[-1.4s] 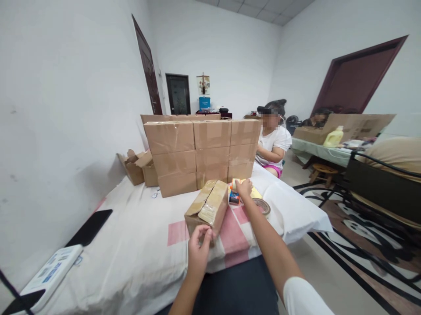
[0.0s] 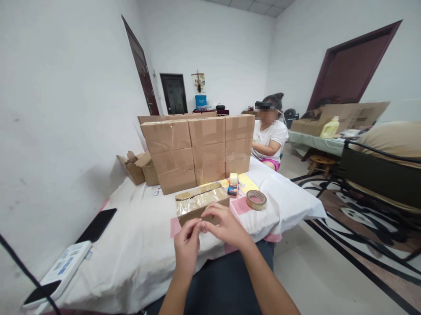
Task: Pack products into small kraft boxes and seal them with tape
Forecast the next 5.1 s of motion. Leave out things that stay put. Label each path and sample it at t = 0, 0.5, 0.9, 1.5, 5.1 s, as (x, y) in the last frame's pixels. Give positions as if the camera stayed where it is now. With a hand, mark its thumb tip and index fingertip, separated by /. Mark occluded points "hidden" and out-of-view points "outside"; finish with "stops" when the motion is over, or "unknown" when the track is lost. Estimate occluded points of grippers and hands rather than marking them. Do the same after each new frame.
small open kraft box: (134, 169) (134, 169) (134, 169) (134, 169) (124, 160)
left hand: (200, 223)/(201, 222) (194, 219)/(194, 213) (200, 209)/(196, 191) (200, 212)/(202, 199) (134, 179)/(125, 176)
right hand: (201, 224)/(201, 222) (206, 217)/(207, 222) (202, 189)/(203, 193) (199, 194)/(202, 193) unknown

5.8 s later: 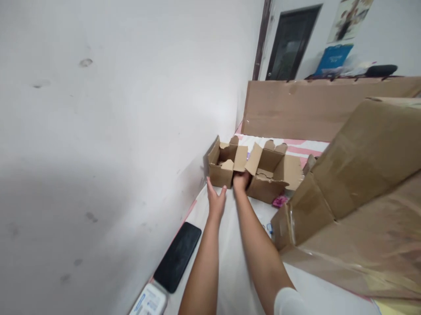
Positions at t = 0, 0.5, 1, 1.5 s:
purple tissue pack: (248, 157) (241, 173) stops
left hand: (224, 187)/(207, 177) (219, 183)/(203, 176) (218, 183)/(205, 174) (224, 187)/(216, 177)

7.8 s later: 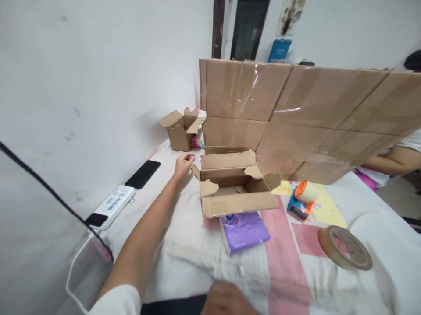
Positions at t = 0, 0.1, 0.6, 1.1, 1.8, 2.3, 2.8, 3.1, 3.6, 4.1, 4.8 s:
small kraft box with taped flap: (235, 186) (235, 186) (229, 184) (229, 185) (240, 199) (240, 203) (243, 208) (245, 211) (244, 211) (245, 213) (248, 214)
purple tissue pack: (243, 231) (243, 231) (236, 233) (288, 283) (230, 194) (226, 202) (242, 205) (242, 205) hidden hidden hidden
left hand: (195, 154)/(195, 156) (188, 155)/(190, 156) (216, 193)/(220, 187) (203, 191)/(207, 177) (207, 196)/(202, 179) (208, 197)/(206, 181) (195, 228)/(189, 180) (216, 248)/(212, 188) (215, 202)/(210, 183) (214, 202)/(213, 180) (244, 220)/(244, 200)
right hand: outside (228, 290)/(218, 285) (244, 255)/(228, 214) outside/(299, 230) (234, 207)/(222, 188) (236, 204)/(221, 201) (339, 218)/(326, 193) (300, 215)/(272, 201) (283, 222)/(303, 196) (289, 193)/(278, 182) unknown

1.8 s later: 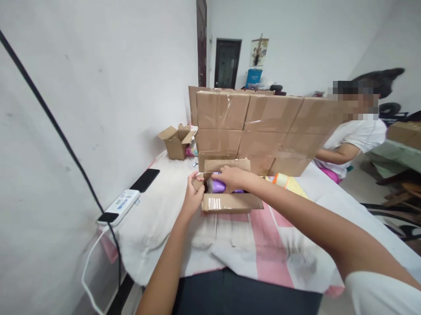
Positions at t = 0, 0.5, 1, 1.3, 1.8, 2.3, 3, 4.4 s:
orange and blue tape dispenser: (279, 181) (279, 181) (279, 181) (279, 181) (279, 181) (279, 181) hidden (289, 199)
small kraft box with taped flap: (228, 188) (228, 189) (230, 191) (232, 193) (231, 194) (232, 196) stops
purple tissue pack: (220, 185) (218, 192) (229, 189) (229, 189) hidden hidden hidden hidden
left hand: (203, 185)/(198, 173) (203, 186)/(201, 174) (196, 205)/(188, 175) (212, 219)/(206, 179) (209, 189)/(204, 176) (208, 189)/(206, 174) (231, 199)/(230, 186) (288, 212)/(287, 214)
right hand: (224, 192)/(214, 180) (225, 191)/(214, 191) (286, 183)/(280, 171) (266, 188)/(250, 184) (257, 195)/(270, 178) (259, 176)/(252, 170) unknown

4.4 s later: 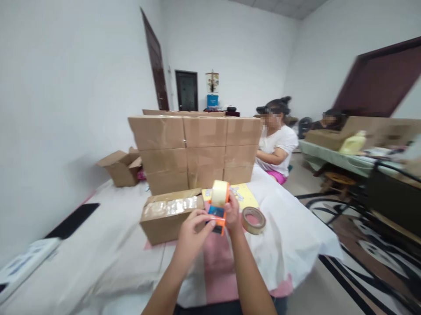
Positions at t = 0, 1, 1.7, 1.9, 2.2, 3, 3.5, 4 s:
orange and blue tape dispenser: (218, 206) (219, 204) (221, 202) (223, 201) (225, 201) (227, 201) stops
left hand: (214, 220)/(216, 222) (211, 227)/(205, 216) (211, 230)/(205, 222) (212, 231)/(204, 222) (215, 229)/(208, 221) (220, 231)/(213, 242) (222, 232)/(215, 244) (218, 231)/(210, 245)
right hand: (225, 203)/(218, 199) (230, 193)/(222, 194) (235, 190)/(227, 193) (238, 188)/(229, 191) (240, 188)/(231, 190) (239, 189)/(230, 190) (232, 192)/(230, 185) (233, 194)/(232, 186)

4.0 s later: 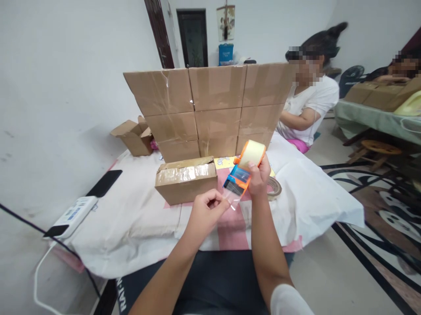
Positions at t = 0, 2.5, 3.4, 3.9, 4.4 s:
orange and blue tape dispenser: (245, 169) (231, 171) (245, 168) (235, 175) (235, 171)
left hand: (232, 198)/(222, 209) (228, 195)/(222, 200) (225, 192)/(216, 202) (210, 184)/(215, 188) (200, 186)/(205, 191)
right hand: (249, 161)/(249, 152) (237, 157)/(236, 156) (250, 151)/(244, 154) (235, 166)/(235, 167) (201, 183)/(205, 187)

